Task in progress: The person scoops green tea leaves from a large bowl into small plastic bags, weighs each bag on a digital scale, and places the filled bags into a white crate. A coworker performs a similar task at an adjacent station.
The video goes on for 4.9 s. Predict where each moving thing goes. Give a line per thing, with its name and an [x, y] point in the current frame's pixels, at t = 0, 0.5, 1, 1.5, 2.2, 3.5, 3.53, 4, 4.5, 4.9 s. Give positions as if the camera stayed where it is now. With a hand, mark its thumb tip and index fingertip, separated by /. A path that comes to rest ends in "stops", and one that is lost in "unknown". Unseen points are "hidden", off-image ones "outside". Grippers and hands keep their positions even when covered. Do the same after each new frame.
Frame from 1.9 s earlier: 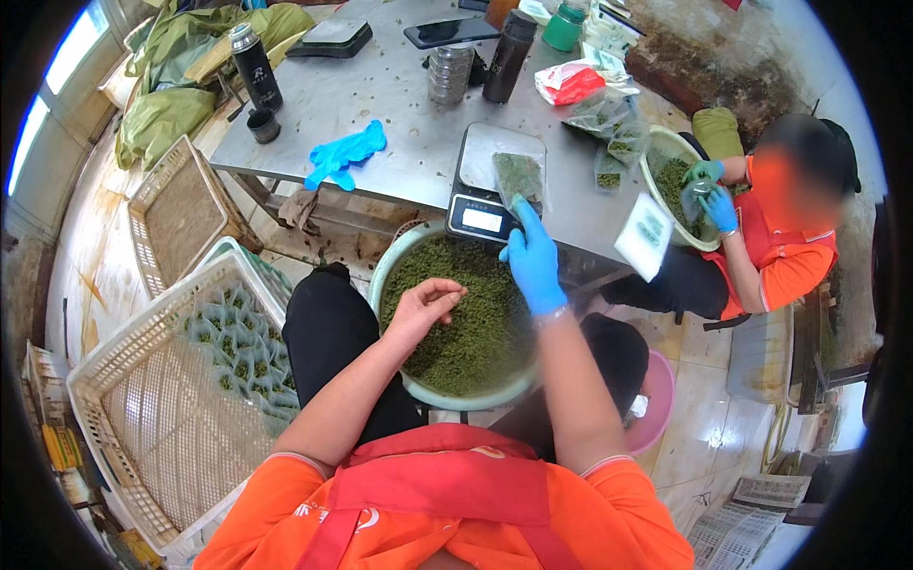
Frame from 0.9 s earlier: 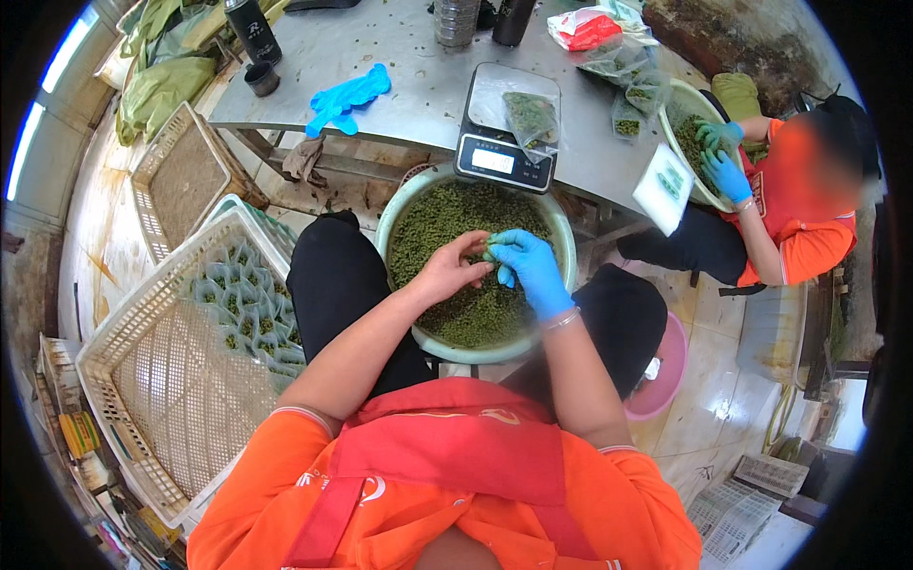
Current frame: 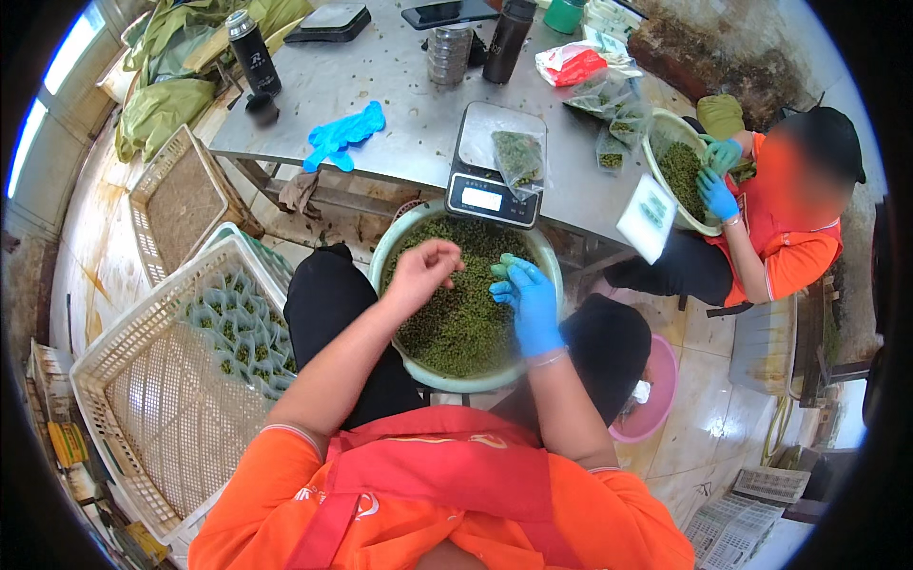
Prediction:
small clear bag of green leaves: [519, 161] [521, 160] [520, 161] [520, 161] [520, 161] [440, 198] [438, 195] [427, 190] [412, 176] [353, 192]
small clear bag of green leaves: [611, 154] [611, 154] [611, 154] [611, 154] [611, 154] [611, 154] [611, 154] [611, 154] [615, 155] [499, 144]
left hand: [452, 251]/[456, 247] [405, 189]/[406, 182] [425, 203]/[424, 197] [479, 280]/[485, 268] [471, 287]/[467, 276] [433, 217]/[430, 176] [429, 218]/[428, 177] [432, 211]/[416, 174] [433, 191]/[398, 177] [331, 192]/[344, 183]
right hand: [513, 266]/[506, 256] [525, 212]/[533, 192] [493, 283]/[496, 274] [499, 273]/[495, 268] [538, 228]/[529, 217] [445, 212]/[438, 200] [443, 212]/[434, 199] [456, 218]/[443, 198] [623, 159]/[625, 151] [531, 185]/[526, 163]

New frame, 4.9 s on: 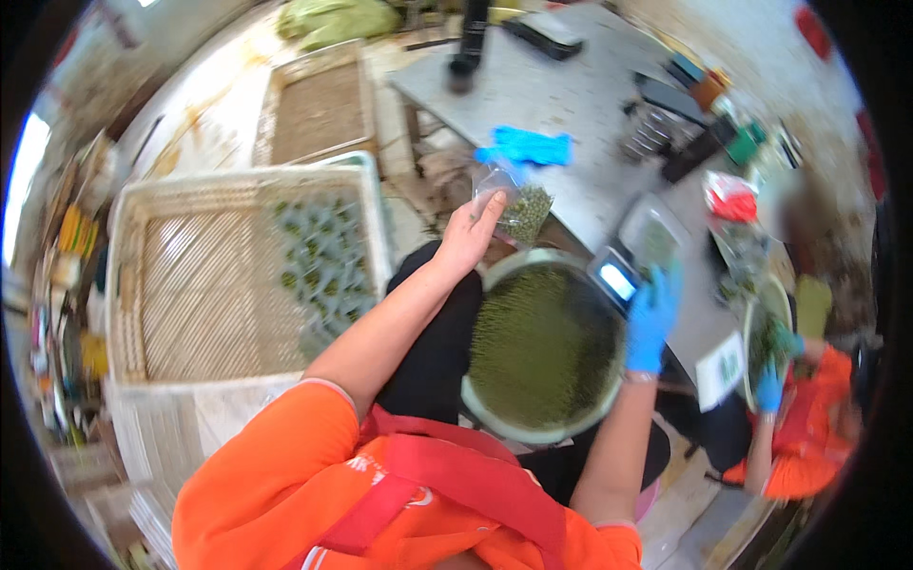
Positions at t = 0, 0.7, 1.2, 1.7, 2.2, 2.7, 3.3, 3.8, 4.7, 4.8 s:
small clear bag of green leaves: [519, 209] [290, 249] hidden hidden hidden hidden hidden hidden hidden hidden
left hand: [498, 196]/[508, 193] [295, 241]/[275, 235] [284, 258]/[287, 244] [304, 225]/[307, 215] [552, 270]/[559, 254] [563, 328]/[576, 310] [550, 343]/[545, 337] [556, 337]/[560, 321] [609, 293]/[636, 261] [610, 296]/[637, 264]
right hand: [655, 290]/[662, 270] [596, 338]/[595, 322] [566, 351]/[567, 339] [543, 368]/[557, 355] [622, 292]/[637, 272] [579, 333]/[585, 329] [566, 342]/[570, 336] [629, 286]/[641, 274] [635, 298]/[639, 296] [633, 304]/[637, 302]

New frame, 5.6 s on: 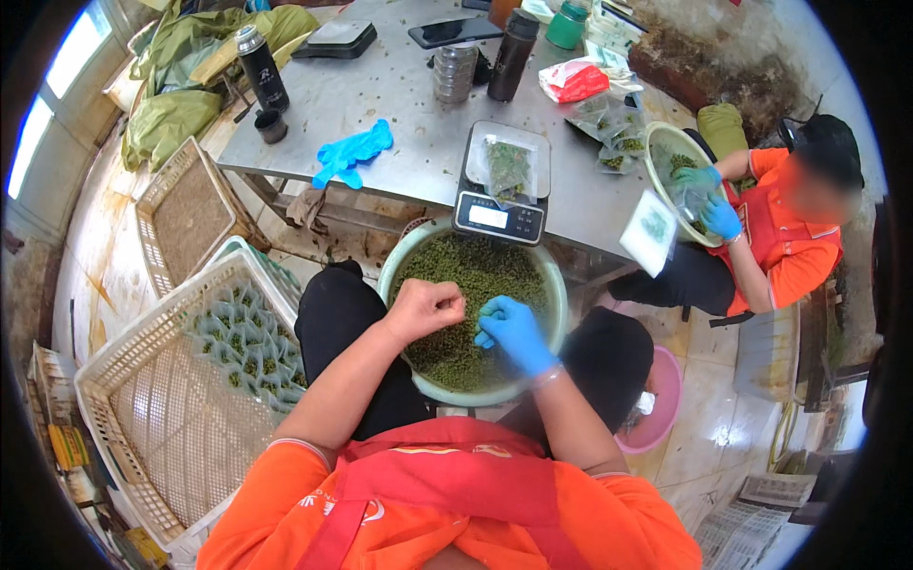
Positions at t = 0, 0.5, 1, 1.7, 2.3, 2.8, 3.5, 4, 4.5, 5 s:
small clear bag of green leaves: [506, 168] [507, 169] [445, 195] [444, 211] [431, 207] [280, 235] [225, 364] hidden hidden hidden
small clear bag of green leaves: hidden hidden hidden [588, 105] [592, 117] [502, 170] stops
left hand: [462, 305]/[452, 307] [419, 212]/[407, 215] [432, 223]/[421, 193] [439, 235]/[428, 199] [446, 220]/[411, 200] [259, 255]/[261, 243] [229, 357]/[207, 362] [446, 318]/[452, 286] [461, 307]/[458, 301] [464, 317]/[460, 311]
right hand: [481, 319]/[480, 316] [502, 237]/[509, 208] [452, 222]/[446, 211] [452, 235]/[444, 219] [580, 133]/[584, 119] [532, 237]/[535, 210] [492, 310]/[493, 287] [477, 317]/[483, 304] [503, 297]/[499, 291] [482, 310]/[481, 303]

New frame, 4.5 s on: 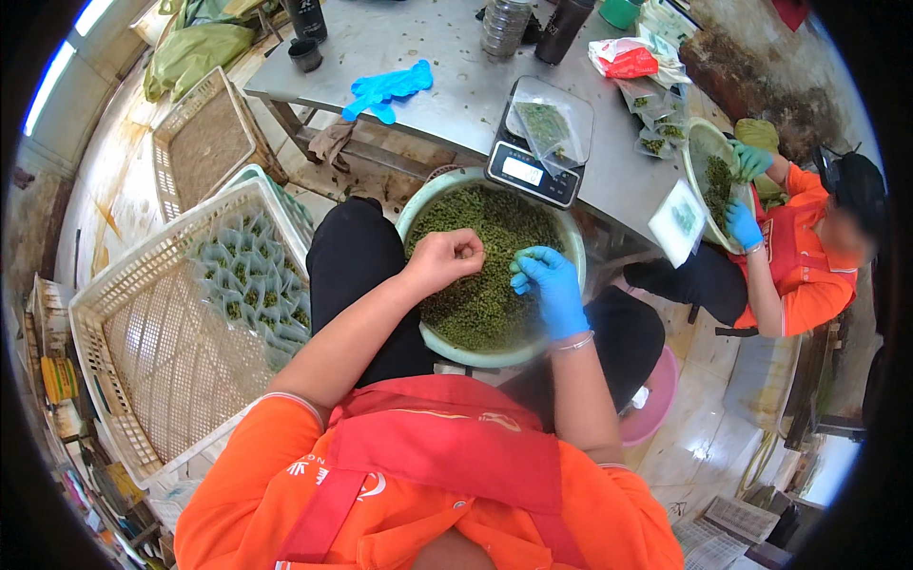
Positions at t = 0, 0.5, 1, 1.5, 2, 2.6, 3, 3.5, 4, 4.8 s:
small clear bag of green leaves: [545, 131] [545, 131] [545, 131] [545, 131] [545, 131] [545, 129] [505, 132] [477, 153] [464, 158] [466, 158]
left hand: [479, 261]/[477, 256] [482, 272]/[478, 266] [481, 274]/[477, 265] [486, 271]/[486, 264] [480, 284]/[474, 279] [449, 164]/[441, 149] [467, 168]/[457, 138] [456, 183]/[462, 142] [466, 176]/[450, 145] [471, 178]/[452, 146]
right hand: [525, 258]/[520, 252] [501, 268]/[500, 260] [535, 270]/[533, 259] [522, 249]/[516, 236] [507, 268]/[506, 267] [546, 200]/[556, 172] [508, 167]/[505, 146] [473, 189]/[467, 171] [624, 158]/[645, 119] [645, 159]/[634, 142]

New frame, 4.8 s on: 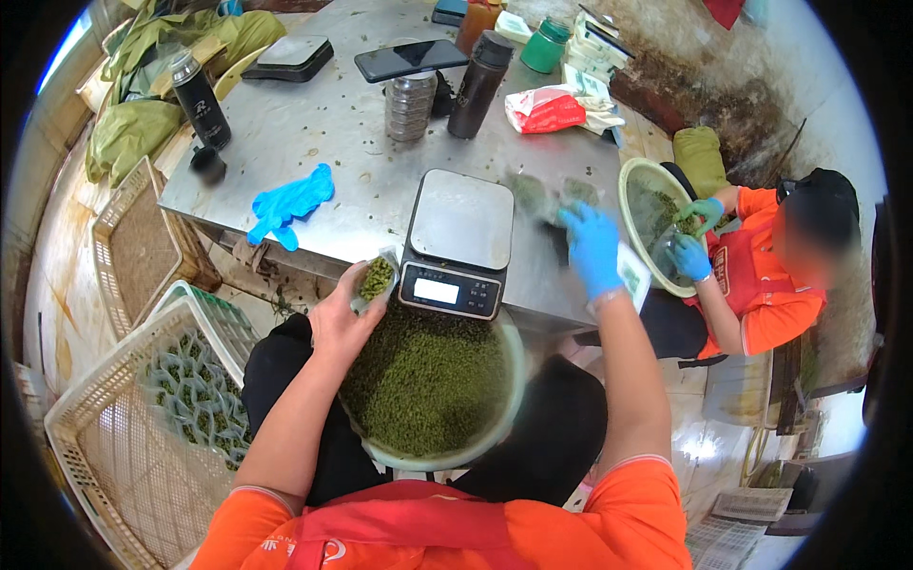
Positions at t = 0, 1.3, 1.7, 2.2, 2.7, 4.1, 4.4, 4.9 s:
small clear bag of green leaves: [375, 279] [153, 421] [225, 444] hidden hidden hidden hidden hidden
small clear bag of green leaves: [531, 195] [449, 237] stops
bunch of clear bags of green leaves: [576, 199] [573, 255] stops
left hand: [384, 299]/[361, 264] [164, 441]/[153, 429] [233, 444]/[215, 445] [244, 402]/[227, 384] [389, 369]/[391, 356] [412, 346]/[408, 319] [395, 348]/[395, 330] [394, 376]/[393, 363]
right hand: [578, 229]/[565, 213] [497, 316]/[493, 291] [430, 389]/[423, 369] [424, 402]/[429, 389] [450, 312]/[459, 277] [461, 327]/[460, 314] [459, 282]/[459, 265] [424, 370]/[432, 353]

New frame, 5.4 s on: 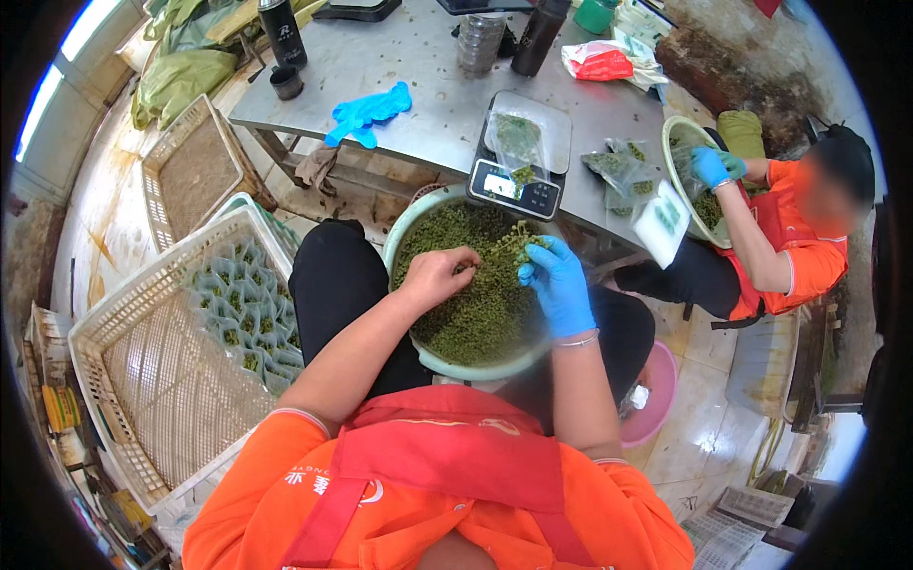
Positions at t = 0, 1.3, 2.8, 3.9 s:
left hand: [470, 273]/[473, 259] [473, 282]/[484, 256] [456, 250]/[457, 253] [459, 263]/[456, 259]
right hand: [533, 245]/[534, 242] [483, 290]/[488, 284] [502, 277]/[504, 271] [514, 187]/[522, 164]

